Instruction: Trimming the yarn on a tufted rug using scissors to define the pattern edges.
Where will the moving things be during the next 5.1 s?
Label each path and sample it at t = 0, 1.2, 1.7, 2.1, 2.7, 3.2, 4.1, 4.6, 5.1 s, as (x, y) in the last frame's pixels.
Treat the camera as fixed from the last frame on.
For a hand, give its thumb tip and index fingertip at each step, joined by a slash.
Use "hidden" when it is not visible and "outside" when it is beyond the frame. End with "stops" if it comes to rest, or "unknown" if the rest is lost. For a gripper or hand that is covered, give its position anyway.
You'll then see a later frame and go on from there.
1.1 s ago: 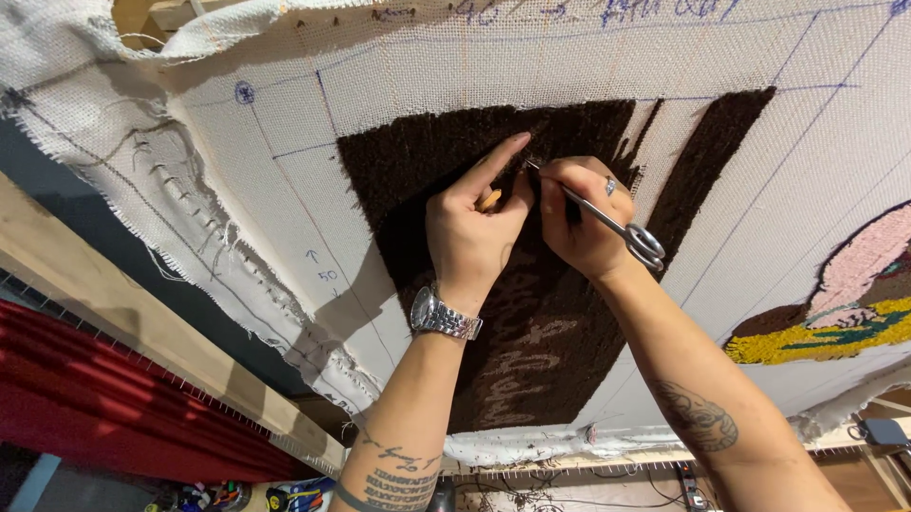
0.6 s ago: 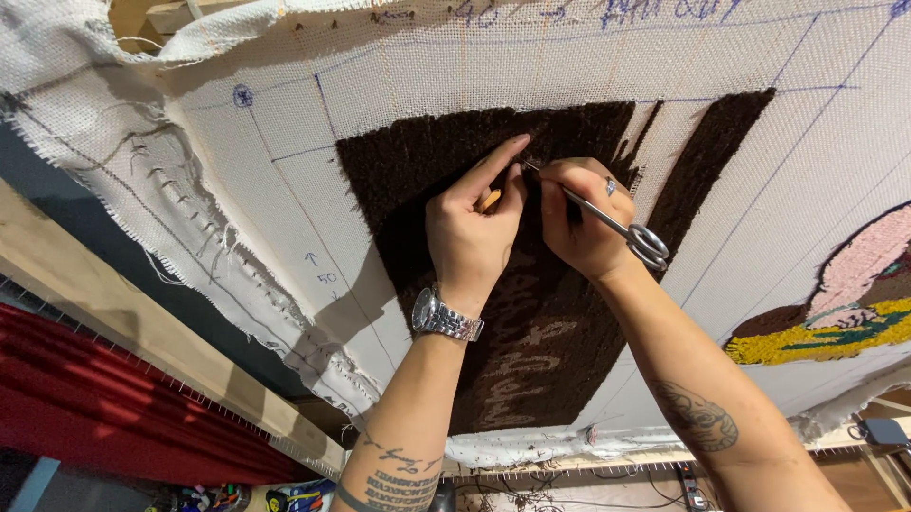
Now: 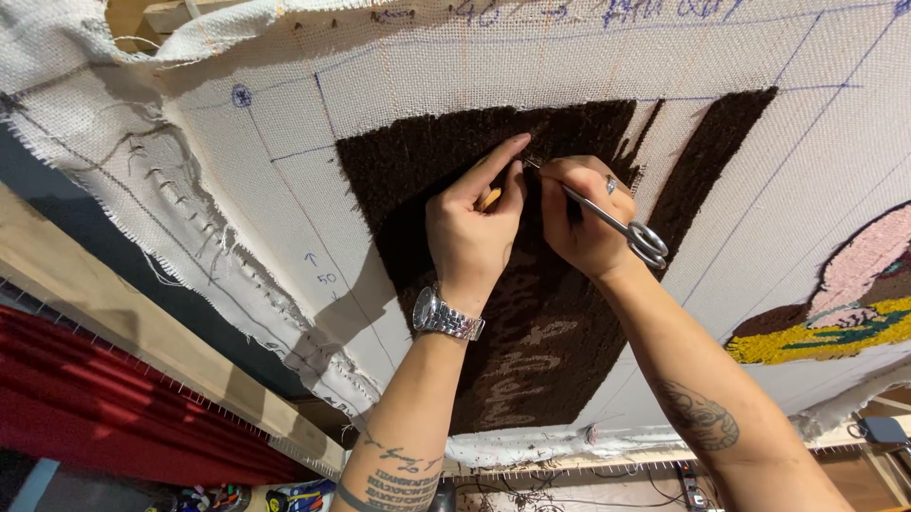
small silver scissors: (599, 213) (603, 216) (604, 217) (599, 217) (598, 217) (602, 217) (597, 217) (587, 218) (598, 247)
left hand: (518, 170)/(525, 133) (516, 174)/(525, 139) (515, 178)/(520, 140) (521, 193)/(524, 139) (523, 198)/(524, 145) (524, 190)/(525, 139) (520, 187)/(521, 137) (524, 189)/(530, 136) (508, 194)/(496, 165)
right hand: (547, 177)/(544, 172) (549, 181)/(542, 174) (549, 181)/(546, 174) (543, 174)/(540, 173) (545, 180)/(543, 173) (549, 178)/(547, 172) (545, 177)/(542, 173) (533, 171)/(530, 172) (547, 216)/(537, 207)

